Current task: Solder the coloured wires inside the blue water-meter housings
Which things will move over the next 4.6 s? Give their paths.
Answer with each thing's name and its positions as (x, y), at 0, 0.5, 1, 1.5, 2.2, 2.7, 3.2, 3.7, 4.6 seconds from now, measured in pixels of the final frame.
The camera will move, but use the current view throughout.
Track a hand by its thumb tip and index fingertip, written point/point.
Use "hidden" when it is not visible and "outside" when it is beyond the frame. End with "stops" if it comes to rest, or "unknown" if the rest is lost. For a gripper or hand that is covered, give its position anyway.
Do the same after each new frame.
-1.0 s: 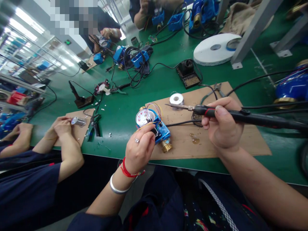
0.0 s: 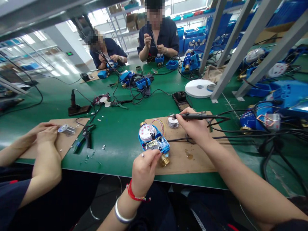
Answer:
black soldering iron: (192, 117) (186, 110) (186, 112) (211, 131) (216, 138) (214, 139) (212, 138) (214, 134) (221, 123)
left hand: (159, 156)/(161, 153) (157, 151)/(162, 147) (157, 152)/(158, 150) (161, 151)/(160, 156) (161, 149)/(162, 153) stops
right hand: (178, 115)/(181, 119) (175, 112)/(178, 115) (175, 112)/(179, 116) (194, 125)/(194, 125) (196, 135)/(194, 137) (190, 139)/(190, 140) (189, 138)/(189, 140) (199, 132)/(196, 135) (212, 117)/(208, 121)

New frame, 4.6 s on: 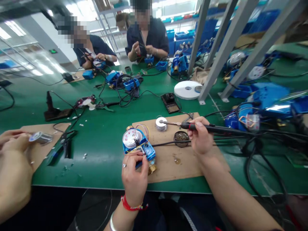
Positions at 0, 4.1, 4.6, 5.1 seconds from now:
black soldering iron: (205, 128) hidden hidden (171, 96)
left hand: (145, 158)/(145, 161) (132, 155)/(131, 152) (135, 160)/(135, 155) (132, 161)/(134, 156)

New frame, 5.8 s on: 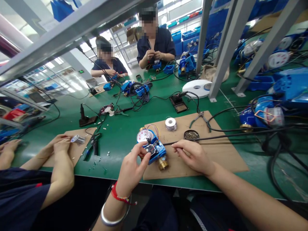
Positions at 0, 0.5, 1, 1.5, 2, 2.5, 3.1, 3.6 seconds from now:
left hand: (149, 154)/(148, 145) (151, 150)/(150, 145) (152, 150)/(152, 153) (152, 146)/(151, 156) (155, 149)/(150, 160) (149, 144)/(149, 134) (149, 145)/(149, 135) (151, 144)/(152, 142)

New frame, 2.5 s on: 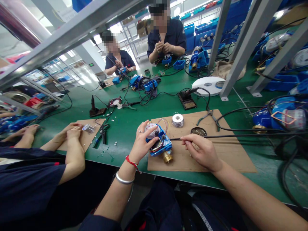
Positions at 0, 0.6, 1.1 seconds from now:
left hand: (156, 137)/(156, 127) (157, 138)/(156, 128) (158, 137)/(159, 135)

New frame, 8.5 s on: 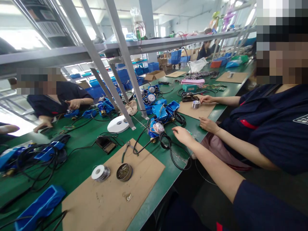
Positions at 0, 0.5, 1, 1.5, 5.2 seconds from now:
blue water meter with coloured wires: (156, 129) (156, 129) (156, 129) (156, 129) outside
blue plastic cover with black cable: (161, 112) (160, 110) (159, 97) (159, 112) (26, 200)
right hand: (172, 131)/(171, 129) (172, 121)/(173, 122) (183, 93)/(179, 95) (190, 95)/(187, 95) (40, 207)/(50, 196)

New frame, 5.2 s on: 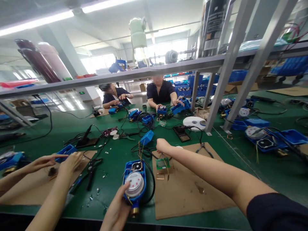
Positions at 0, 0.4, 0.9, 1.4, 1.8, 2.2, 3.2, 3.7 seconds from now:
blue water meter with coloured wires: (135, 182) (142, 176) (146, 175) (147, 176) (146, 176) (147, 175) (145, 173) hidden
left hand: (132, 182)/(133, 178) (139, 175)/(140, 173) (146, 172)/(145, 172) (144, 175)/(147, 171) (142, 175)/(145, 173) (143, 175)/(145, 175) (140, 175)/(140, 177) unknown
right hand: (151, 145)/(153, 143) (157, 154)/(155, 150) (158, 163)/(151, 159) unknown

